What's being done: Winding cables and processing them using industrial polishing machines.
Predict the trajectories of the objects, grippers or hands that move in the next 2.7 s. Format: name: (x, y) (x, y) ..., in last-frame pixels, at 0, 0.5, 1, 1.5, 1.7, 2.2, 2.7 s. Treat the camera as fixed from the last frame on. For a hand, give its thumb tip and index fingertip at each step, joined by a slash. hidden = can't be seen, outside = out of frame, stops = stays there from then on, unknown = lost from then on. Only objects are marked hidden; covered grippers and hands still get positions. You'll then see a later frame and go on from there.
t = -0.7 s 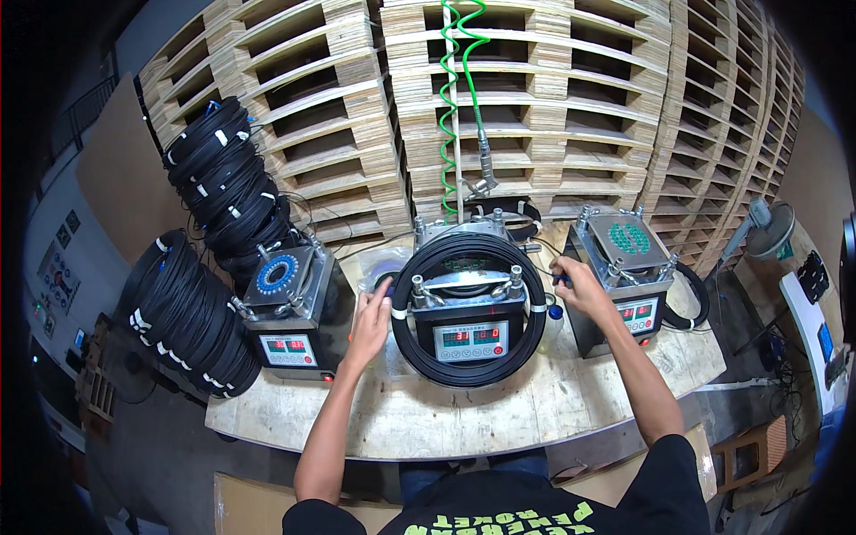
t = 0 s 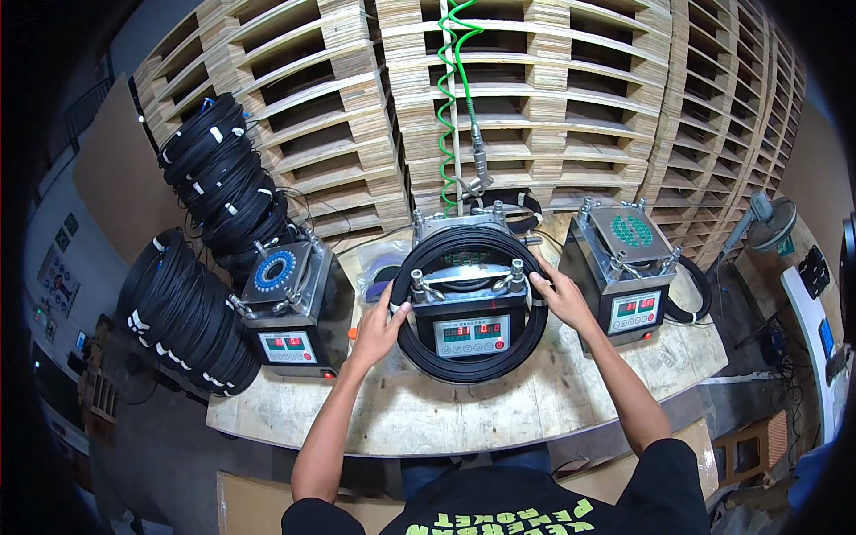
coiled black cable with blue connectors: (468, 305) (469, 290) (474, 448) (473, 436) stops
square metal polishing plate with green holders: (465, 259) (465, 259) (465, 259) (465, 259) (465, 259) (461, 243) (426, 207)
left hand: (406, 307)/(389, 285) (393, 277)/(381, 254) (413, 429)/(399, 409) (423, 415)/(401, 398) (410, 400)/(391, 389) (427, 251)/(424, 245) (416, 240)/(412, 231)
right hand: (530, 276)/(532, 252) (540, 264)/(549, 229) (529, 414)/(534, 388) (519, 405)/(529, 385) (535, 386)/(538, 370) (488, 224)/(498, 241) (462, 167)/(462, 184)

